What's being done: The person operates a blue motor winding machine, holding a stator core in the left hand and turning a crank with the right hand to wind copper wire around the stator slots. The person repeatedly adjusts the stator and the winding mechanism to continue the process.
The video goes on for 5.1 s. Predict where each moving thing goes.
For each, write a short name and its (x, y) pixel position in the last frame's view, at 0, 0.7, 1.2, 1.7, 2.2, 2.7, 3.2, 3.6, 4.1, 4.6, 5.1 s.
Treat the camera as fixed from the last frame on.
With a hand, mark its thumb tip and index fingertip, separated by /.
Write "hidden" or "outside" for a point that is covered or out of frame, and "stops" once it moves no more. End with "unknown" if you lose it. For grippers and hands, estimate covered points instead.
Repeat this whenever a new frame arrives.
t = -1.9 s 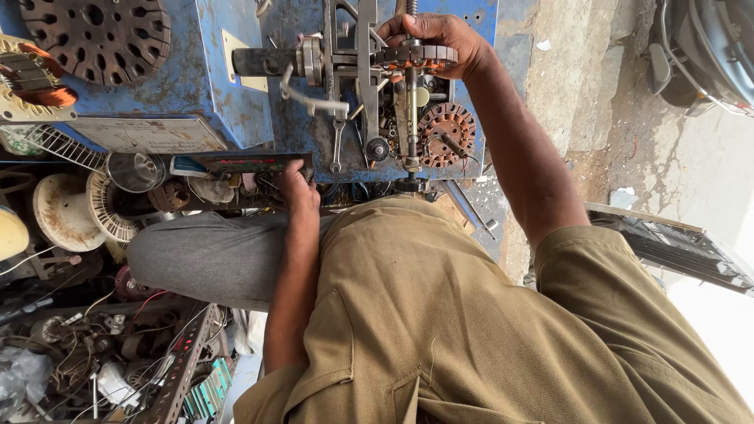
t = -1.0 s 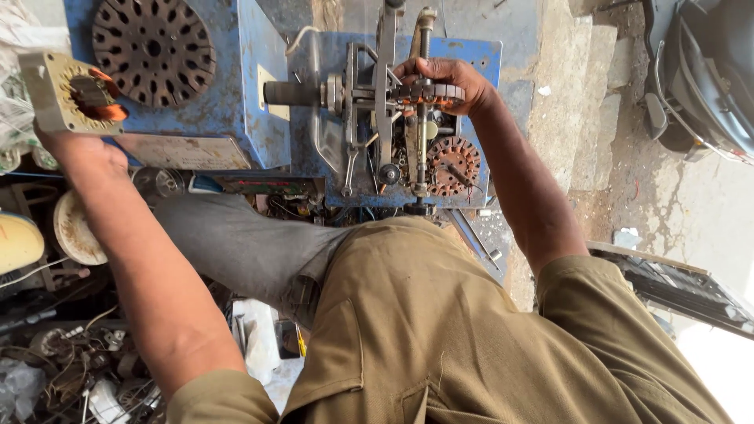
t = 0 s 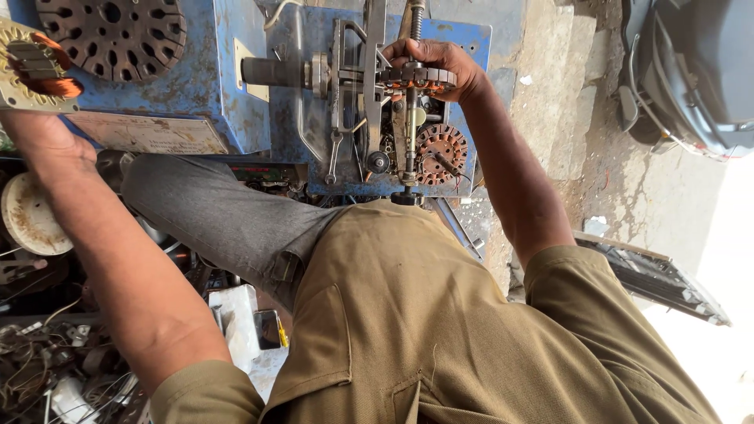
left hand: (30, 68)/(37, 48) (26, 86)/(38, 53) (29, 85)/(57, 66) (58, 87)/(69, 74) (52, 122)/(52, 111) unknown
right hand: (412, 41)/(382, 57) (414, 37)/(387, 54) (414, 55)/(389, 59) (404, 42)/(375, 58) (397, 36)/(370, 56) (398, 36)/(371, 57) (410, 43)/(387, 57) (409, 37)/(381, 55) (412, 35)/(384, 54) stops

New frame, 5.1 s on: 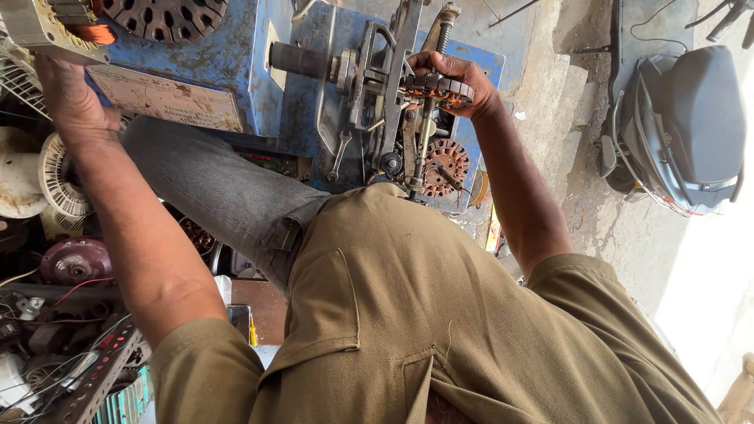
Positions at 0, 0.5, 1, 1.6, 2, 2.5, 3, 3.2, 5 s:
bent metal winding arm: (325, 66) (324, 66) (324, 66) (323, 66) (323, 66) (323, 66) (324, 66) (324, 65) (306, 69)
left hand: (57, 50)/(43, 13) (62, 55)/(43, 12) (58, 55)/(40, 20) (61, 60)/(41, 16) (59, 53)/(38, 13) (58, 54)/(40, 15) (60, 56)/(38, 17) (59, 55)/(43, 15) (43, 36)/(42, 20)

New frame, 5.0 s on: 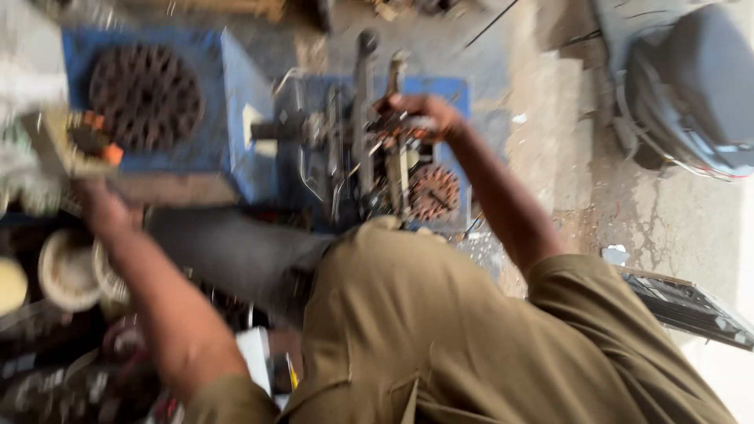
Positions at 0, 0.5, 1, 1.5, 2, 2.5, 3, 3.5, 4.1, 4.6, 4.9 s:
round slotted stator with copper windings: (403, 125) (405, 125) (405, 126) (406, 126) (406, 125) (405, 125) (405, 123) (405, 124) (406, 124) (403, 126) (429, 125)
left hand: (79, 157)/(79, 144) (73, 168)/(77, 140) (85, 175)/(78, 148) (86, 174)/(83, 142) (85, 172)/(85, 141) (83, 172)/(82, 140) (86, 173)/(82, 143) (89, 170)/(85, 142) (88, 166)/(89, 143) (247, 228)/(217, 219) (364, 224)/(354, 201)
right hand: (399, 100)/(381, 112) (396, 94)/(374, 112) (396, 93)/(376, 109) (396, 95)/(375, 110) (396, 94)/(376, 110) (396, 94)/(374, 110) (396, 94)/(375, 109) (397, 93)/(375, 110) (403, 98)/(383, 101) (391, 155)/(425, 108) (447, 113)/(462, 80)

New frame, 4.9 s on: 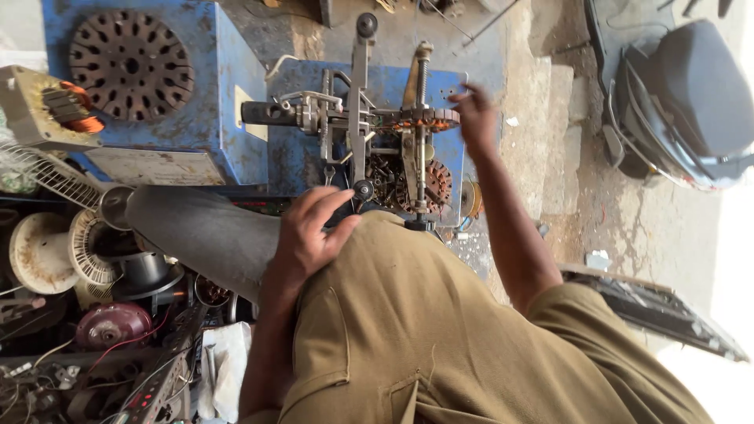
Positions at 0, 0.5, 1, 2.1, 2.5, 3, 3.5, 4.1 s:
left hand: (356, 213)/(345, 189) (380, 120)/(371, 123) (387, 106)/(381, 115) (395, 123)/(389, 134) (397, 145)/(393, 156) (405, 93)/(393, 95) (427, 83)/(405, 82) (343, 120)/(351, 103)
right hand: (443, 108)/(459, 75) (393, 126)/(386, 94) (408, 133)/(410, 86) (419, 138)/(427, 82) (410, 134)/(429, 86) (418, 136)/(440, 92) (462, 122)/(446, 113) (451, 114)/(424, 112)

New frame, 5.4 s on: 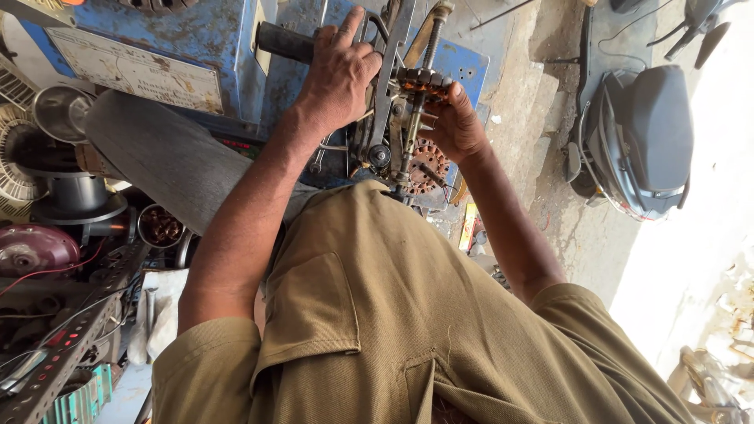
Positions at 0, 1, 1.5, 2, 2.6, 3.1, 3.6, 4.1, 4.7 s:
bent metal winding arm: hidden (318, 51) (308, 59) (308, 98) (316, 55) (316, 55) (311, 51) stops
left hand: (361, 68)/(371, 62) (359, 84)/(358, 60) (346, 159)/(352, 144) (287, 97)/(298, 66) (272, 152)/(267, 149) outside outside outside outside
right hand: (460, 89)/(421, 81) (413, 49)/(389, 55) (415, 50)/(391, 59) (420, 51)/(397, 58) (422, 53)/(404, 56) (421, 47)/(397, 54) (412, 42)/(387, 54) (413, 47)/(391, 58) (415, 48)/(393, 56)

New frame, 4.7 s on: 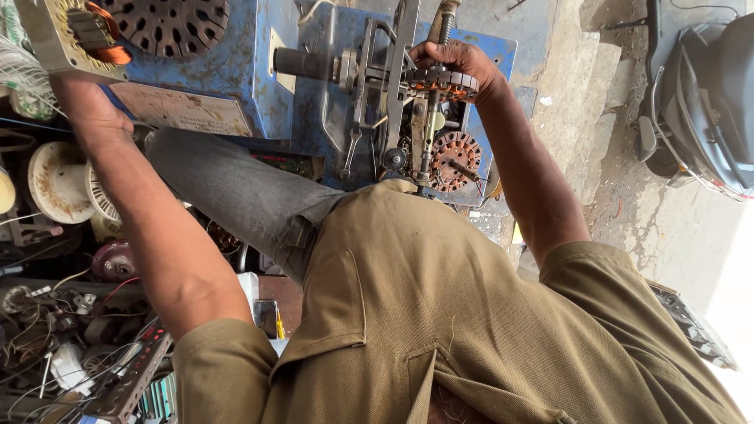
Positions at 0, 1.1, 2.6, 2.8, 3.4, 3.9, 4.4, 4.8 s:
left hand: (69, 42)/(67, 17) (69, 42)/(74, 22) (72, 38)/(73, 16) (75, 36)/(81, 13) (78, 103)/outside (127, 59)/(73, 44) (63, 47)/(81, 28) (79, 43)/(97, 31)

